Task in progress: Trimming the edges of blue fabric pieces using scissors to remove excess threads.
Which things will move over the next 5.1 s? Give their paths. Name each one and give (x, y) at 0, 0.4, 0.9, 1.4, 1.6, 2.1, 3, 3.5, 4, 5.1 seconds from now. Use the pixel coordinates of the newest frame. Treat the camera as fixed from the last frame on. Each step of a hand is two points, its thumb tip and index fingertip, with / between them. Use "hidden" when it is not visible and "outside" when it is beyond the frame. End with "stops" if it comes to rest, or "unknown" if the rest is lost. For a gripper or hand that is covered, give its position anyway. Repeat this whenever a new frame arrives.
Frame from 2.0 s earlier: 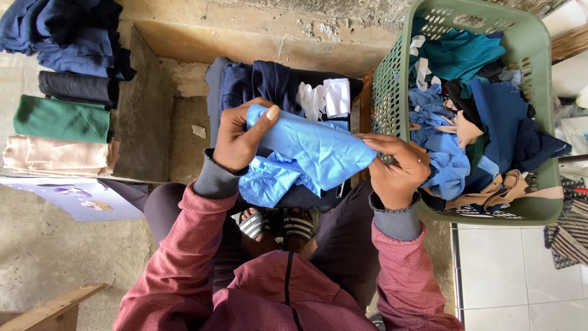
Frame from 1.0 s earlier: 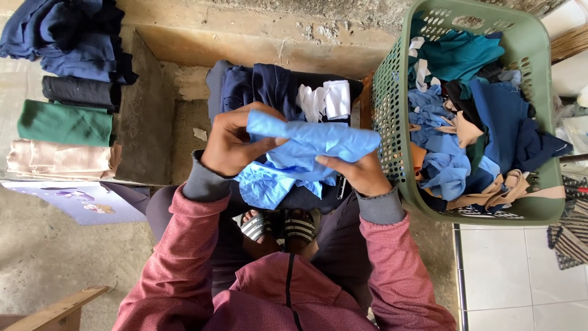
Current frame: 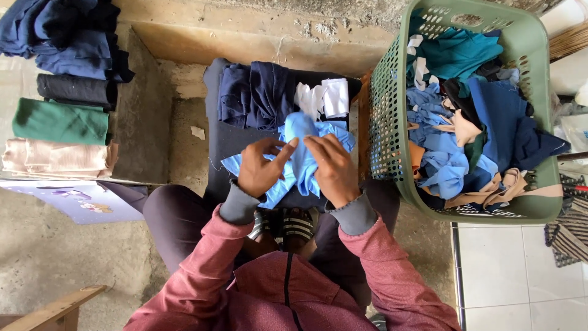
light blue fabric piece: (296, 156) (290, 156) (283, 148) (284, 137) (274, 128) (273, 131) (281, 142) (281, 138) (288, 176) (299, 136)
left hand: (297, 141)/(289, 150) (297, 147)/(297, 154) (281, 132)/(282, 135) (249, 101)/(257, 103) (244, 89)/(252, 92) (244, 90)/(253, 99) (263, 110)/(266, 126) (255, 105)/(261, 118) (279, 136)/(290, 145) (252, 121)/(257, 116)
right hand: (316, 147)/(305, 141) (287, 167)/(282, 162) (303, 159)/(306, 139) (332, 152)/(324, 146) (305, 159)/(309, 149) (296, 173)/(310, 163) (294, 164)/(299, 157) (285, 220)/(285, 220) (326, 170)/(304, 144) (348, 132)/(363, 108)

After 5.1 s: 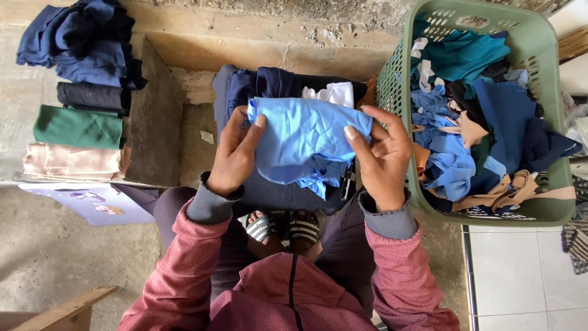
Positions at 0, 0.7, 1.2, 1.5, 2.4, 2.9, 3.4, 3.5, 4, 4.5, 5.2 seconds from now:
light blue fabric piece: (303, 136) (304, 140) (299, 154) (296, 161) (293, 149) (293, 158) (294, 164) (295, 161) (297, 161) (306, 163) (293, 159)
left hand: (258, 122)/(263, 118) (274, 155)/(283, 124) (278, 143)/(279, 135) (284, 140)/(286, 136) (266, 132)/(264, 114) (280, 145)/(283, 135) (269, 140)/(258, 118) (268, 143)/(254, 124) (279, 178)/(278, 130) (270, 164)/(283, 147) (269, 130)/(259, 144)
right hand: (350, 132)/(365, 108) (348, 135)/(354, 125) (335, 143)/(344, 128) (333, 145)/(329, 118) (322, 155)/(346, 118) (316, 170)/(338, 121) (325, 160)/(322, 138) (333, 148)/(332, 133) (334, 149)/(332, 143) (334, 147)/(331, 141) (318, 145)/(324, 159)

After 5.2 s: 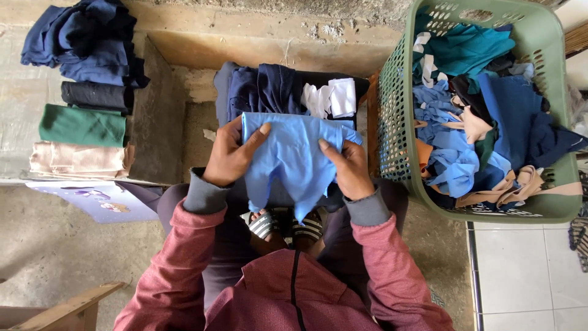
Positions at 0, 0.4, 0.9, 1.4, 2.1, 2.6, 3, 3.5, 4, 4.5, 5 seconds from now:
light blue fabric piece: (292, 156) (285, 169) (280, 169) (281, 167) (282, 167) (260, 145) (243, 130) (268, 146) (274, 169) (278, 171) (275, 176)
small black thread scissors: (346, 187) (346, 187) (346, 187) (346, 187) (346, 187) (346, 187) (346, 187) (346, 187) (346, 187) (348, 180) (348, 176)
left hand: (268, 128)/(258, 142) (251, 151)/(282, 155) (276, 148)/(269, 160) (276, 134)/(248, 160) (285, 143)/(256, 172) (257, 97)/(239, 132) (202, 76)/(195, 106) (210, 116)/(218, 117) (241, 157)/(231, 161) (302, 153)/(296, 132) (293, 140)/(278, 155)
right hand: (317, 142)/(323, 156) (309, 144)/(310, 157) (298, 179)/(307, 184) (326, 170)/(332, 189) (308, 167)/(314, 160) (314, 191)/(306, 188) (340, 180)/(325, 185) (356, 139)/(350, 149) (328, 130)/(326, 135) (314, 128)/(312, 137) (347, 165)/(354, 159)

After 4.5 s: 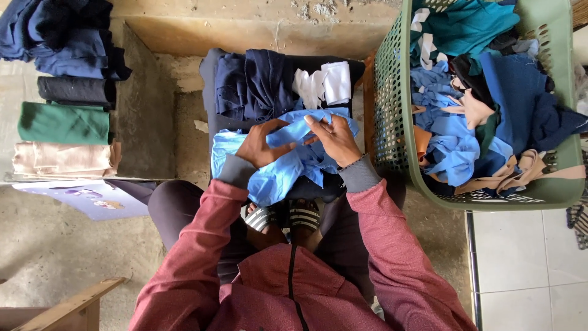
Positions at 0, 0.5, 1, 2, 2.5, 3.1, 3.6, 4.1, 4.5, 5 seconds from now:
light blue fabric piece: (271, 165) (267, 172) (257, 174) stops
small black thread scissors: (345, 171) (346, 166) (346, 161) (337, 159) (292, 168) (283, 166) stops
left hand: (295, 146)/(288, 124) (285, 133)/(269, 150) (276, 133)/(276, 148) (273, 135)/(276, 148) (275, 135)/(277, 148) (276, 137)/(280, 147) (275, 138)/(279, 146) (276, 138)/(280, 146) stops
right hand: (307, 119)/(306, 128) (343, 154)/(351, 147) (345, 166)/(348, 160) (340, 154)/(340, 160) (293, 172)/(282, 173) (284, 171)/(279, 164) (284, 169)/(276, 167) stops

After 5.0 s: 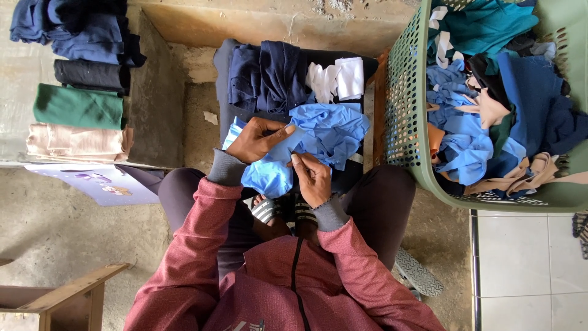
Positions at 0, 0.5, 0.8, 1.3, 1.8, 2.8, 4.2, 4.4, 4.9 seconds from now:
right hand: (295, 157)/(287, 157) (296, 156)/(287, 158) (294, 156)/(286, 155) (292, 153)/(287, 150) (295, 154)/(288, 154) (295, 156)/(288, 155) (290, 149)/(286, 157) stops

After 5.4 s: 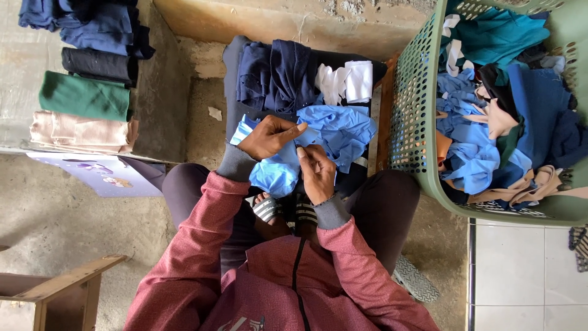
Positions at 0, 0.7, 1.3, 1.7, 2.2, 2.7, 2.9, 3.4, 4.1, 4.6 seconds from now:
light blue fabric piece: (276, 167) (275, 168) (275, 168) (274, 168) (275, 167) (276, 168) (276, 168) (273, 169) (264, 153) (269, 156)
small black thread scissors: (300, 147) (297, 143) (300, 147) (297, 144) (299, 146) (298, 144) (298, 143) (302, 148) (360, 163) hidden
left hand: (302, 125)/(291, 148) (305, 123)/(284, 147) (301, 122)/(288, 145) (305, 122)/(289, 146) (304, 123)/(283, 145) (306, 123)/(287, 147) (307, 123)/(289, 147) (302, 126)/(308, 133) (332, 175)/(331, 166) (247, 138)/(231, 128)
right hand: (300, 150)/(294, 155) (297, 145)/(292, 147) (300, 150)/(294, 151) (297, 145)/(293, 148) (302, 150)/(295, 152) (299, 146)/(294, 148) (298, 145)/(294, 147) (303, 150)/(299, 152) (355, 159)/(365, 156) (339, 166)/(356, 157)

